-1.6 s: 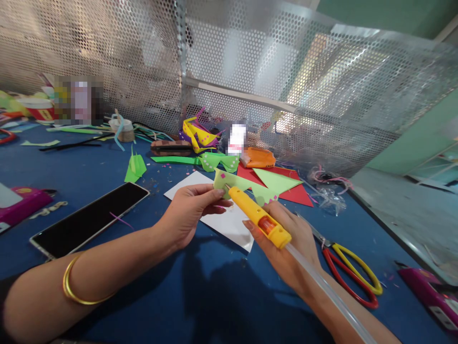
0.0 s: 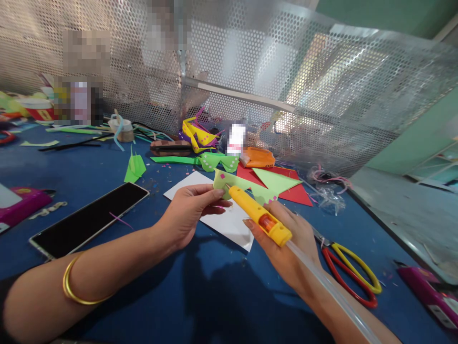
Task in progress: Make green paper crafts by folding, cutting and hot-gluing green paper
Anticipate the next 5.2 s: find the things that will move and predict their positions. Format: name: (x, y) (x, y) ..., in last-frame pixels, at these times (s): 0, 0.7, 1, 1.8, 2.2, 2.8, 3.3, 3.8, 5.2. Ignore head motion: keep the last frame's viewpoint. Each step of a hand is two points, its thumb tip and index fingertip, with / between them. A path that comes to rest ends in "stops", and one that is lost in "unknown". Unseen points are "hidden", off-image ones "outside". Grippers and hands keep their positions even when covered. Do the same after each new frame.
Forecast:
yellow hot glue gun: (260, 216) (259, 215) (259, 215) (258, 215) (259, 215) (309, 179) (328, 189) (324, 192) (327, 197)
light green paper glasses with pink dots: (245, 183) (244, 184) (244, 184) (244, 184) (244, 184) (236, 178) (226, 164) (222, 164) (217, 164)
left hand: (229, 190)/(231, 193) (230, 190)/(231, 192) (230, 190)/(232, 192) (229, 190)/(230, 194) (228, 191)/(230, 193) (215, 183)/(216, 184) (205, 169)/(203, 170) (203, 169)/(201, 170) (200, 169)/(197, 170)
right hand: (250, 217)/(261, 223) (249, 218)/(261, 223) (249, 218)/(262, 223) (249, 218)/(262, 224) (248, 218)/(262, 224) (296, 187)/(292, 194) (325, 195)/(332, 199) (318, 187)/(316, 188) (224, 199)/(220, 203)

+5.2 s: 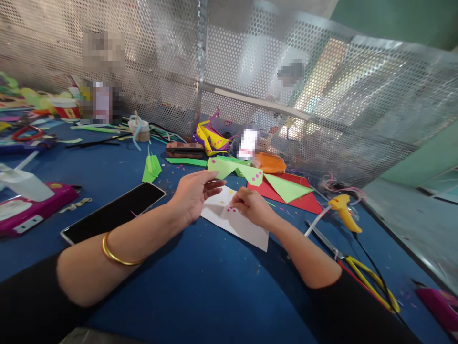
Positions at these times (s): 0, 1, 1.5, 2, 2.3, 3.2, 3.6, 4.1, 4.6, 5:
light green paper glasses with pink dots: (235, 169) (238, 171) (238, 172) (252, 193) stops
small pink dot: (229, 209) (228, 209) (229, 208) (257, 194) (256, 198) (254, 200) (250, 201) (250, 199) stops
left hand: (219, 173)/(216, 174) (221, 177)/(219, 178) (222, 176)/(218, 178) (244, 195)/(243, 200) (250, 202)/(246, 198) (250, 206)/(251, 203) stops
right hand: (237, 203)/(233, 207) (232, 207)/(232, 210) (233, 207)/(232, 211) (258, 192)/(261, 197) (258, 197)/(260, 201) (257, 199)/(259, 203) (253, 201)/(255, 205) (254, 200)/(256, 203) (256, 198)/(258, 201) (259, 196)/(260, 202)

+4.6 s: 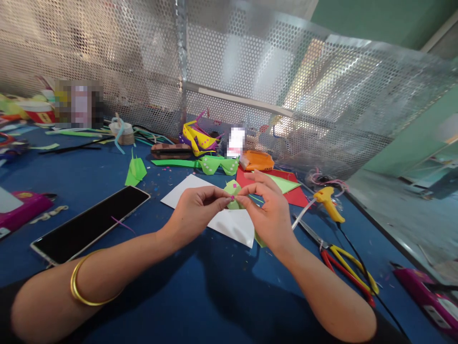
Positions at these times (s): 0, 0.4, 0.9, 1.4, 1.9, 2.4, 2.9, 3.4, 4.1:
light green paper glasses with pink dots: (235, 192) (235, 192) (243, 203) (236, 207) (234, 207) (236, 207) (239, 207) (238, 209) (237, 210)
small pink dot: (235, 195) (235, 196) (242, 193) (236, 199) (234, 201) (234, 200) (234, 200) (232, 202) (231, 204)

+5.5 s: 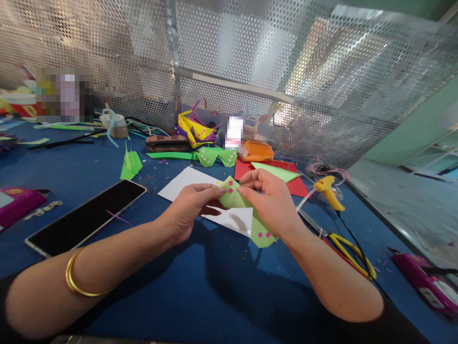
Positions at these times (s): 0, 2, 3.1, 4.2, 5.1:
yellow hot glue gun: (328, 189) hidden (259, 213) stops
light green paper glasses with pink dots: (239, 198) (243, 176) (246, 177) stops
small pink dot: (230, 190) (218, 172) (220, 175) stops
left hand: (230, 188)/(231, 198) (223, 182)/(222, 185) (229, 186)/(226, 190) stops

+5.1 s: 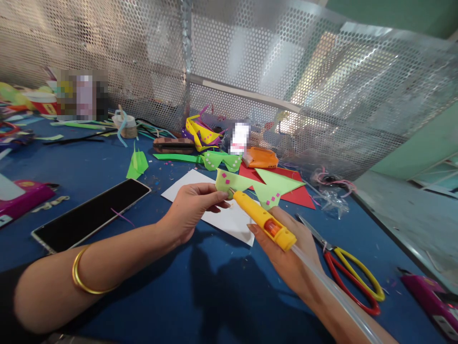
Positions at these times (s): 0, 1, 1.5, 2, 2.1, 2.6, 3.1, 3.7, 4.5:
yellow hot glue gun: (264, 220) (264, 220) (263, 222) (263, 222) (264, 222) (289, 205) (318, 199) (333, 196) (337, 198)
light green paper glasses with pink dots: (251, 185) (251, 185) (251, 185) (250, 184) (250, 184) (238, 172) (221, 159) (227, 164) (228, 165)
small pink dot: (228, 182) (227, 181) (227, 181) (226, 181) (226, 181) (216, 171) (200, 160) (206, 163) (207, 166)
left hand: (232, 192)/(231, 196) (233, 192)/(232, 195) (232, 192)/(231, 195) (231, 192)/(231, 195) (231, 192)/(231, 196) (221, 182)/(220, 182) (208, 169)/(204, 169) (213, 173)/(210, 173) (214, 175)/(210, 175)
right hand: (253, 224)/(267, 234) (251, 223)/(269, 235) (252, 225)/(269, 237) (252, 225)/(270, 237) (251, 226)/(269, 236) (272, 212)/(276, 218) unknown

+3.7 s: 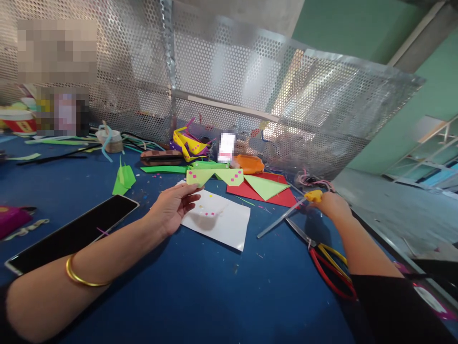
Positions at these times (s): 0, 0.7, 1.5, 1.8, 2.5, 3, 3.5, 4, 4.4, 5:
light green paper glasses with pink dots: (215, 175) (216, 176) (210, 171) (211, 171) (216, 176) (224, 193) (226, 199) (225, 198) (224, 201) (223, 201)
small pink dot: (194, 176) (195, 178) (188, 172) (190, 174) (195, 177) (214, 193) (221, 196) (219, 195) (219, 199) (222, 201)
small pink dot: hidden hidden (208, 215) (209, 214) (210, 216) (224, 209) (233, 205) (231, 204) (228, 209) (225, 213)
left hand: (201, 184)/(198, 184) (202, 186)/(198, 186) (196, 181)/(193, 181) (197, 182)/(195, 182) (203, 187)/(200, 187) (218, 203)/(215, 207) (222, 207)/(211, 200) (218, 209)/(219, 208) (224, 209)/(223, 211) (223, 214)/(225, 216)
right hand: (311, 204)/(320, 203) (315, 193)/(318, 193) (214, 214)/(213, 215) (214, 214)/(214, 214) (213, 214)/(214, 208) (227, 208)/(233, 182) (236, 202)/(237, 195) (233, 201)/(237, 192) (231, 209)/(232, 200) (229, 214)/(228, 207)

